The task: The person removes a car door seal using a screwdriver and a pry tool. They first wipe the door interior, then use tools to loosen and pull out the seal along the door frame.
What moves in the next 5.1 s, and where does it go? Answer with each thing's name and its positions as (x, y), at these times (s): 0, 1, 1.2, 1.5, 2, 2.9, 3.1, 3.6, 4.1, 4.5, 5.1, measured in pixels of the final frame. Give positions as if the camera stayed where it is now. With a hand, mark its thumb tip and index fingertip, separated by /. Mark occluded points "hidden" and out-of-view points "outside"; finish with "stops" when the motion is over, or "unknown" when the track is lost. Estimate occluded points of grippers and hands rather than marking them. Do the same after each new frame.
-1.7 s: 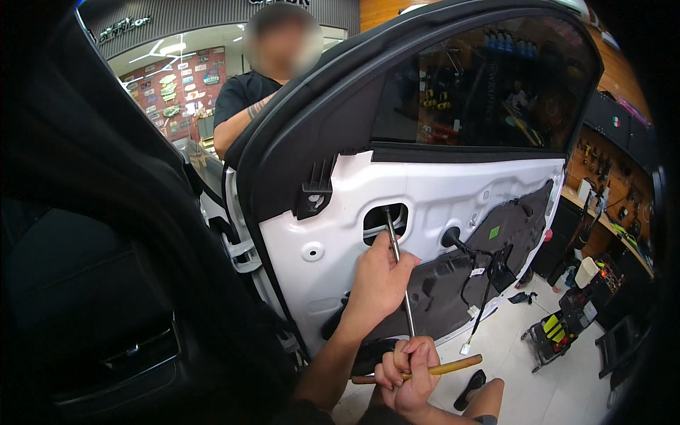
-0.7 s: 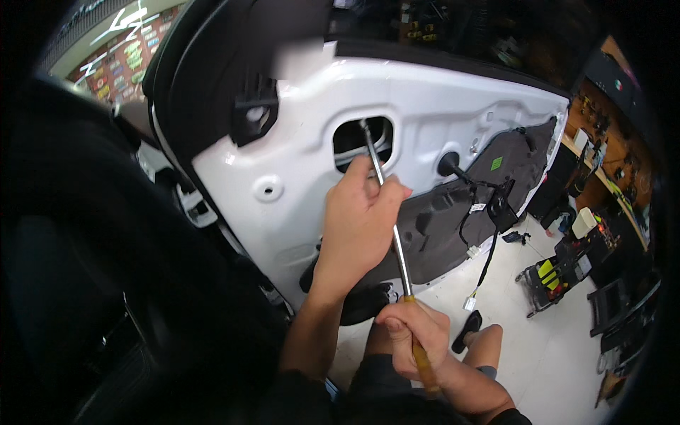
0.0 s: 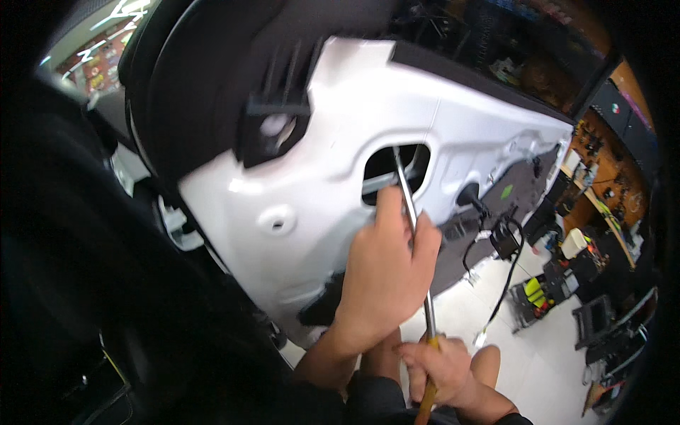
yellow T-handle socket wrench: (425, 287) (404, 280) (413, 273) (389, 286) (418, 302) (396, 287) (397, 281) (413, 308) (474, 379) (524, 360) (563, 336)
left hand: (424, 218)/(410, 215) (410, 210)/(396, 211) (414, 212)/(402, 214) (402, 219)/(388, 218) (428, 203)/(402, 191) (401, 185)/(396, 179) (399, 182)/(386, 177) (402, 251)/(434, 253) (482, 322)/(497, 341) (538, 348)/(536, 358) (545, 286)/(546, 294)
right hand: (399, 372)/(397, 350) (397, 345)/(398, 336) (410, 343)/(411, 333) (393, 361)/(393, 345) (407, 393)/(405, 382) (397, 355)/(399, 345) (410, 363)/(400, 353) (470, 339)/(456, 361) (510, 411)/(488, 415) (531, 345)/(525, 352) (593, 345)/(588, 346)

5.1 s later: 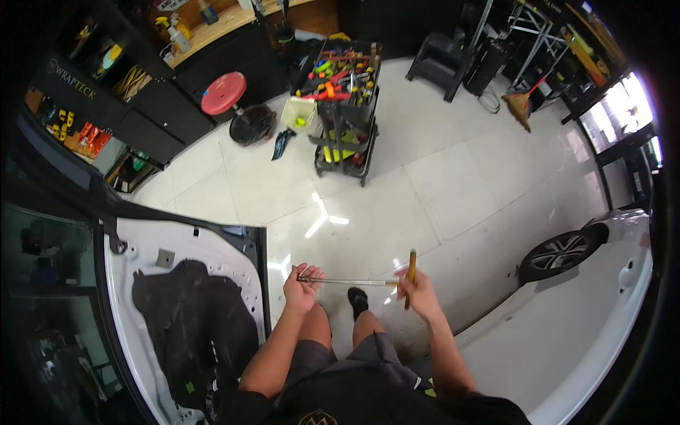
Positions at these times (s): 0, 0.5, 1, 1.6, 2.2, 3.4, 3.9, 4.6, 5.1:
yellow T-handle socket wrench: (359, 282) (351, 152) (339, 88) (348, 81) stops
yellow and black screwdriver: hidden hidden hidden hidden hidden (366, 82) (362, 78) (383, 65) (388, 60)
left hand: (293, 266)/(304, 266) (342, 191)/(355, 201) (336, 99)/(333, 106) (354, 104)/(346, 100) (358, 184)/(352, 177) (365, 201)/(360, 201) (368, 193)/(363, 191) (361, 175)/(357, 174) (366, 178)/(361, 178)
right hand: (402, 275)/(397, 276) (352, 115)/(351, 109) (340, 72)/(338, 66) (338, 64)/(336, 66) (350, 68)/(348, 69) (377, 82)/(376, 84) (363, 81)/(363, 75) (379, 64)/(382, 65) (376, 58)/(376, 57)

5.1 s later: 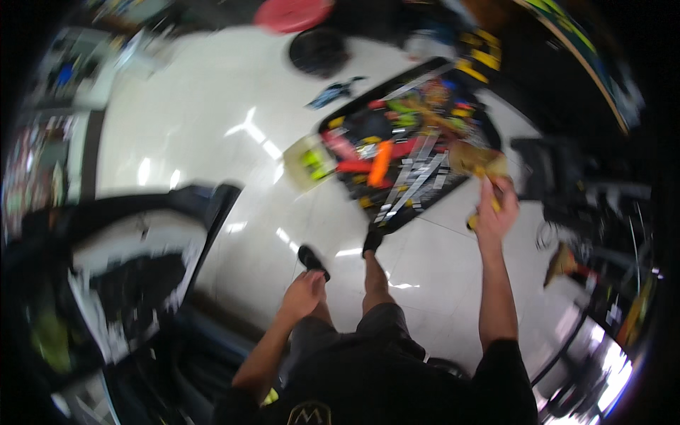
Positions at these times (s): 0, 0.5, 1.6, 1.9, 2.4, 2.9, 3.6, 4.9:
yellow and black screwdriver: (483, 209) (292, 297) (275, 210) (246, 197) (244, 193) (246, 192) (239, 188) (385, 267)
small translucent yellow container: (476, 160) (288, 291) (302, 198) stops
left hand: (321, 283)/(320, 274) (289, 302)/(281, 282) (275, 204)/(268, 196) (224, 192)/(232, 191) (222, 190)/(227, 180) (223, 188)/(229, 181) (224, 193)/(231, 185) (251, 241)/(257, 231)
right hand: (477, 186)/(479, 184) (286, 300)/(282, 288) (264, 209)/(262, 201) (245, 211)/(244, 209) (243, 207)/(244, 208) (244, 205)/(244, 206) (242, 207)/(239, 199) (380, 264)/(400, 248)

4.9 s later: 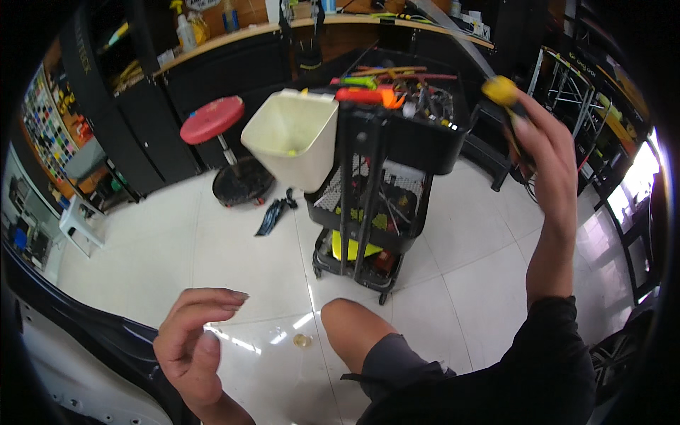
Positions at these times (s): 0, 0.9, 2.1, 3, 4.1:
yellow and black screwdriver: (499, 90) (361, 79) stops
left hand: (214, 340)/(224, 316) (188, 394)/(184, 377) (283, 370)/(284, 367) (318, 368)/(321, 363) (296, 357)/(298, 356)
right hand: (495, 134)/(480, 102) (416, 63)/(401, 60) (389, 174)/(390, 171) (372, 192)/(379, 192) (381, 190)/(377, 186)

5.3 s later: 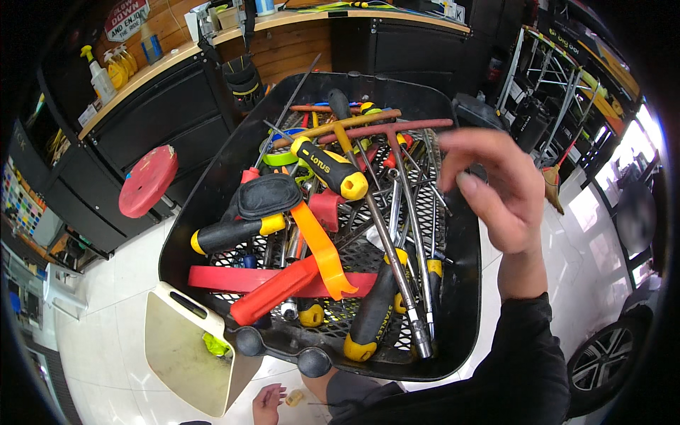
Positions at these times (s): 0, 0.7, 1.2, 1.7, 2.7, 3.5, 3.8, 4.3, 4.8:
long black-handled screwdriver: (345, 119) (341, 108) (350, 1) (275, 233) outside outside outside outside outside
left hand: (275, 395)/(281, 388) (289, 386)/(291, 380) (283, 422)/(284, 416) outside outside/(195, 420) outside/(192, 417) outside/(190, 416) outside outside
right hand: (469, 180)/(449, 127) (321, 110)/(342, 94) outside unknown

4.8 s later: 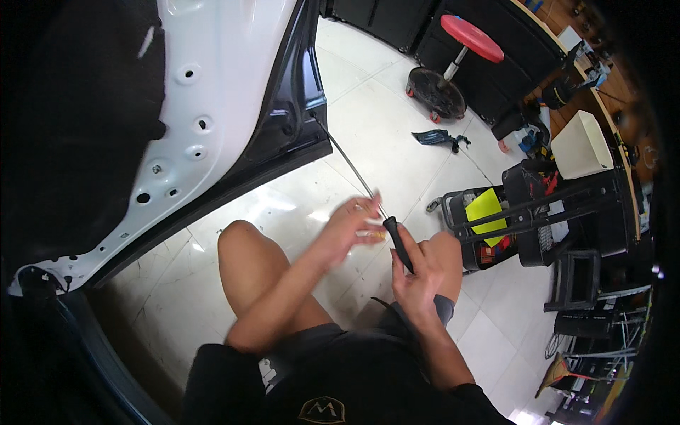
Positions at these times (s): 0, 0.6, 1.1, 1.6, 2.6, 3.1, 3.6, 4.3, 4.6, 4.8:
long black-handled screwdriver: (371, 195) (363, 206) (369, 210) (370, 211) (371, 227) (362, 219) (362, 216) (357, 213) (362, 213) (362, 214)
left hand: (370, 193)/(374, 207) (371, 223)/(378, 198) (377, 227)/(376, 198) (377, 228)/(383, 213) (353, 194)/(362, 194) (321, 144)/(327, 148) (323, 144)/(329, 156) (365, 221)/(374, 233) (372, 217)/(377, 227) (368, 216)/(379, 223)
right hand: (395, 257)/(402, 231) (397, 264)/(385, 244) (405, 273)/(383, 259) (402, 269)/(394, 250) (399, 270)/(395, 252) (393, 266)/(388, 249) (393, 262)/(387, 247) (375, 250)/(367, 247) (385, 251)/(378, 245) (391, 259)/(369, 263)

